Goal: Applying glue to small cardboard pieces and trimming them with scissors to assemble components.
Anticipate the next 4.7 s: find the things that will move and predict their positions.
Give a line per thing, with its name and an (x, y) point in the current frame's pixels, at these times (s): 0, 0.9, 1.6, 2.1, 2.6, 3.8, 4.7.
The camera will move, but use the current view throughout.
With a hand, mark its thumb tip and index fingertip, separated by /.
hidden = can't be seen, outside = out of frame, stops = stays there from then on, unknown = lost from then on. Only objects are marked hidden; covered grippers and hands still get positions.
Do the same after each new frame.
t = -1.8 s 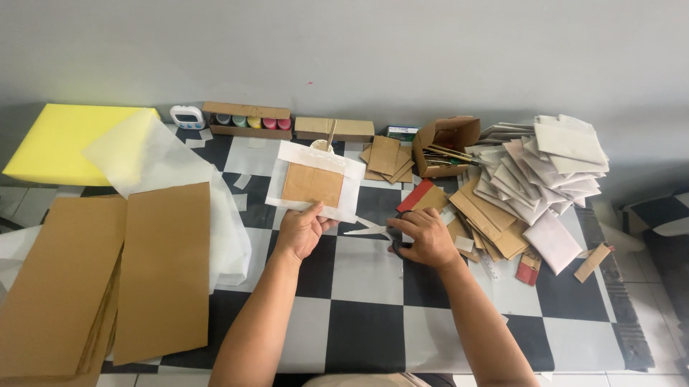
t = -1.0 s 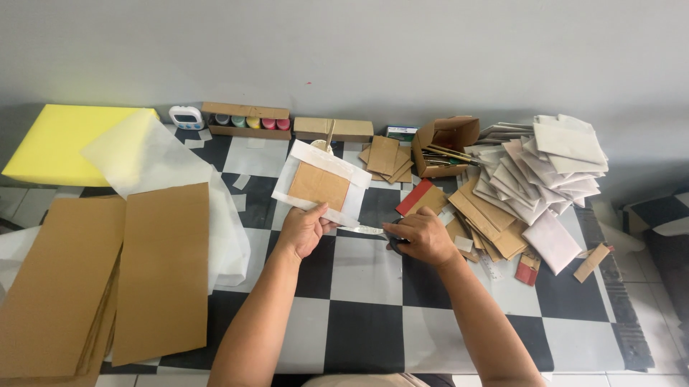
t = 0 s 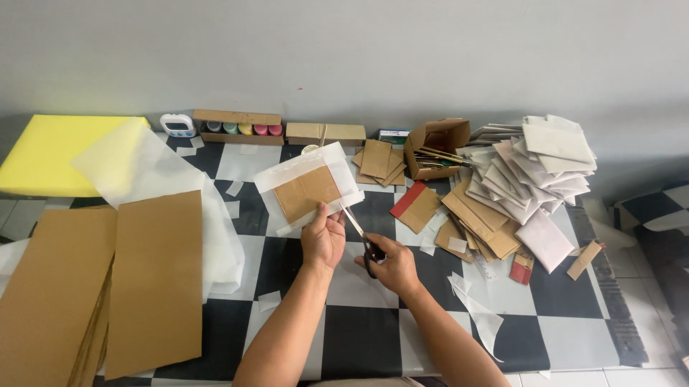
small cardboard piece with white paper border: (307, 192) (307, 199) (318, 209) (322, 211) (317, 211) (302, 204) (330, 213)
black-handled scissors: (363, 235) (393, 214) (394, 214) (392, 215) (392, 214) (393, 218) (363, 222)
left hand: (321, 200)/(320, 190) (314, 212)/(306, 199) (322, 220)/(318, 210) (327, 221)/(322, 211) (323, 221)/(317, 212) (309, 214)/(304, 203) (339, 222)/(339, 207)
right hand: (354, 260)/(364, 237) (396, 239)/(403, 212) (399, 234)/(404, 208) (399, 234)/(402, 210) (400, 237)/(403, 210) (384, 243)/(397, 222) (349, 241)/(368, 225)

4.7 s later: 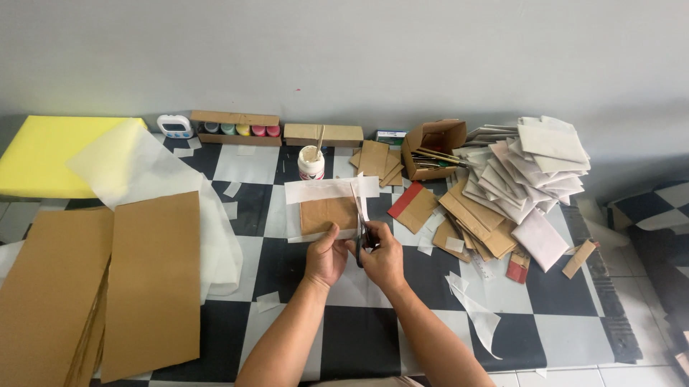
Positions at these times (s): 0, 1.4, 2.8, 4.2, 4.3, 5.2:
small cardboard piece with white paper border: (328, 214) (347, 248) (310, 186) (325, 182) (325, 181) (299, 180)
black-handled scissors: (361, 223) (397, 211) (379, 229) (377, 237) (377, 238) (363, 237)
left hand: (337, 223)/(337, 208) (335, 260)/(340, 244) (320, 210)/(323, 205) (332, 206)/(330, 199) (330, 205)/(329, 199) (320, 205)/(322, 197)
right hand: (347, 242)/(366, 226) (380, 235)/(385, 217) (369, 250)/(378, 224) (380, 247)/(382, 230) (380, 249)/(381, 231) (355, 260)/(364, 237)

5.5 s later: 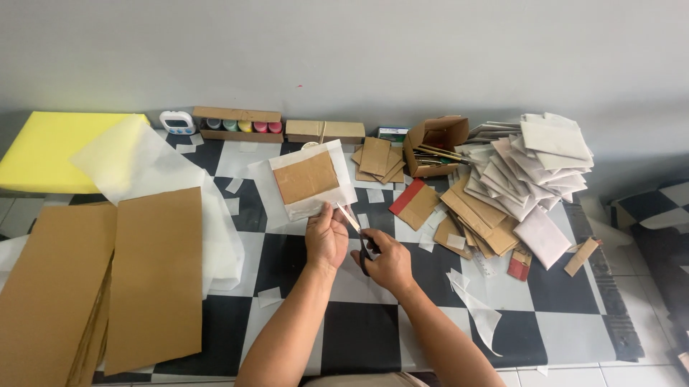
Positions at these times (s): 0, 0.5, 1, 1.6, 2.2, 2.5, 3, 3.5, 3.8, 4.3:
small cardboard piece with white paper border: (306, 177) (314, 180) (315, 177) (323, 189) (321, 189) (322, 188) (315, 185) (322, 193) (322, 193) (336, 202)
black-handled scissors: (360, 231) (362, 232) (392, 211) (394, 210) (395, 212) (398, 213) (391, 212) (372, 212) stops
left hand: (328, 202)/(331, 198) (336, 202)/(337, 194) (322, 203)/(316, 193) (328, 210)/(319, 207) (324, 211)/(317, 211) (324, 211)/(316, 213) (322, 206)/(314, 208) (337, 215)/(334, 204) (337, 214)/(335, 202) (353, 221)/(352, 213)
right hand: (350, 253)/(362, 233) (354, 249)/(364, 235) (386, 227)/(401, 208) (399, 229)/(401, 204) (403, 226)/(398, 208) (399, 222)/(400, 209) (382, 236)/(394, 216) (354, 237)/(377, 219) (351, 240)/(375, 222) (354, 233)/(377, 217)

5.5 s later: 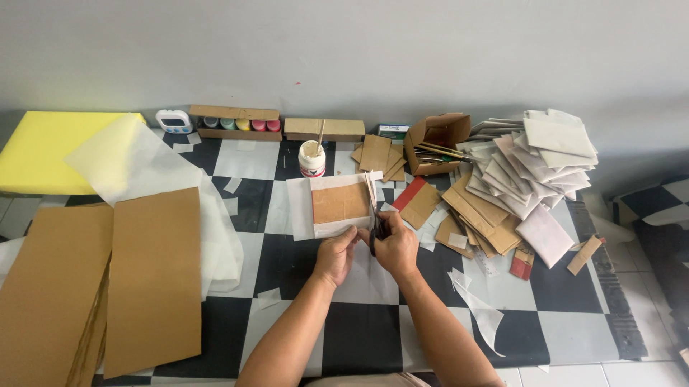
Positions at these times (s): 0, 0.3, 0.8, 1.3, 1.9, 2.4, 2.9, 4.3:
small cardboard piece with white paper border: (340, 203) (343, 204) (345, 207) (329, 216) stops
black-handled scissors: (376, 213) (378, 212) (379, 214) (410, 213) (400, 217) (412, 222) stops
white glue jar: (312, 159) (312, 159) (312, 159) (312, 159) (312, 159) (295, 146) (305, 151) (308, 157)
flat wooden glue stick: (320, 135) (320, 135) (320, 135) (320, 135) (320, 135) (320, 135) (334, 170) (324, 165)
left hand: (359, 223)/(359, 219) (356, 226)/(362, 228) (360, 230)/(366, 229) (320, 237)/(318, 223) (299, 228)/(304, 220) (316, 176)/(289, 153) (322, 187)/(314, 158) (323, 185)/(304, 161)
right hand: (360, 233)/(379, 219) (361, 234)/(382, 217) (363, 232)/(384, 222) (414, 234)/(418, 213) (399, 224)/(401, 210) (342, 158)/(347, 136) (344, 180)/(334, 168) (329, 170)/(328, 165)

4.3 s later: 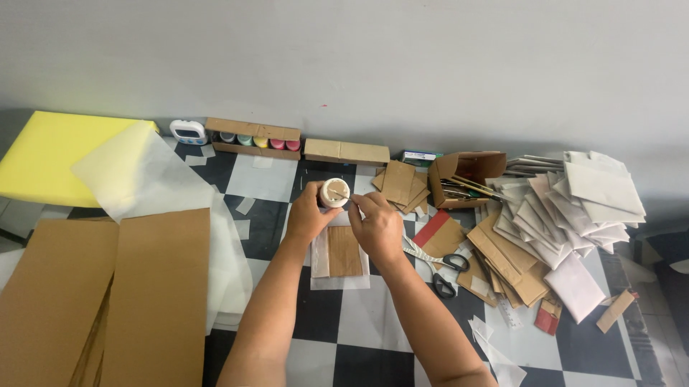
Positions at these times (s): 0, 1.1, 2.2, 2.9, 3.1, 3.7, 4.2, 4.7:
small cardboard piece with white paper border: (343, 252) (343, 252) (343, 252) (343, 252) (343, 252) (342, 252) (330, 262) (326, 268)
flat wooden glue stick: (348, 198) (372, 208) (389, 222) (375, 263) (386, 256) (406, 249) (399, 251) (392, 250)
left hand: (342, 213)/(323, 185) (340, 217)/(326, 191) (339, 212)/(311, 180) (318, 263)/(321, 255) (321, 267)/(323, 256) (362, 273)/(367, 258) (355, 267)/(359, 251) (346, 271)/(350, 254)
right hand: (352, 204)/(351, 198) (395, 211)/(394, 210) (412, 226)/(415, 219) (400, 266)/(405, 263) (399, 269)/(404, 260) (424, 258)/(428, 254) (414, 259)/(414, 252) (405, 257)/(409, 251)

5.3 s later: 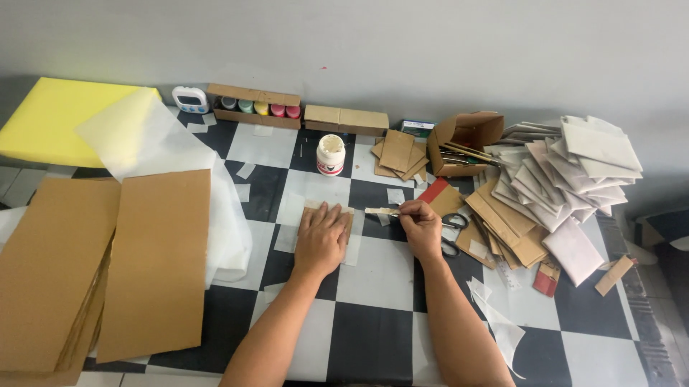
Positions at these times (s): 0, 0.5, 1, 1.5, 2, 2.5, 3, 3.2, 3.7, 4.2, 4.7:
flat wooden glue stick: (386, 212) (384, 214) (383, 212) (384, 212) (386, 211) (383, 227) (378, 230) (378, 233) (378, 229) (370, 238) (369, 237)
left hand: (344, 230)/(348, 217) (345, 230)/(349, 217) (344, 230)/(348, 217) (345, 230)/(349, 216) (345, 230)/(349, 216) (343, 231)/(348, 217) (344, 230)/(348, 217) (344, 230)/(348, 218) (343, 230)/(348, 217) (334, 222)/(334, 207) (334, 219)/(334, 206)
right hand: (403, 216)/(402, 212) (399, 217)/(397, 214) (399, 218)/(398, 215) (400, 216)/(398, 215) (402, 216)/(400, 214) (396, 224)/(399, 222) (392, 230)/(391, 227) (392, 231)/(391, 228) (394, 229)/(392, 225) (386, 237)/(386, 234) (386, 237)/(384, 233)

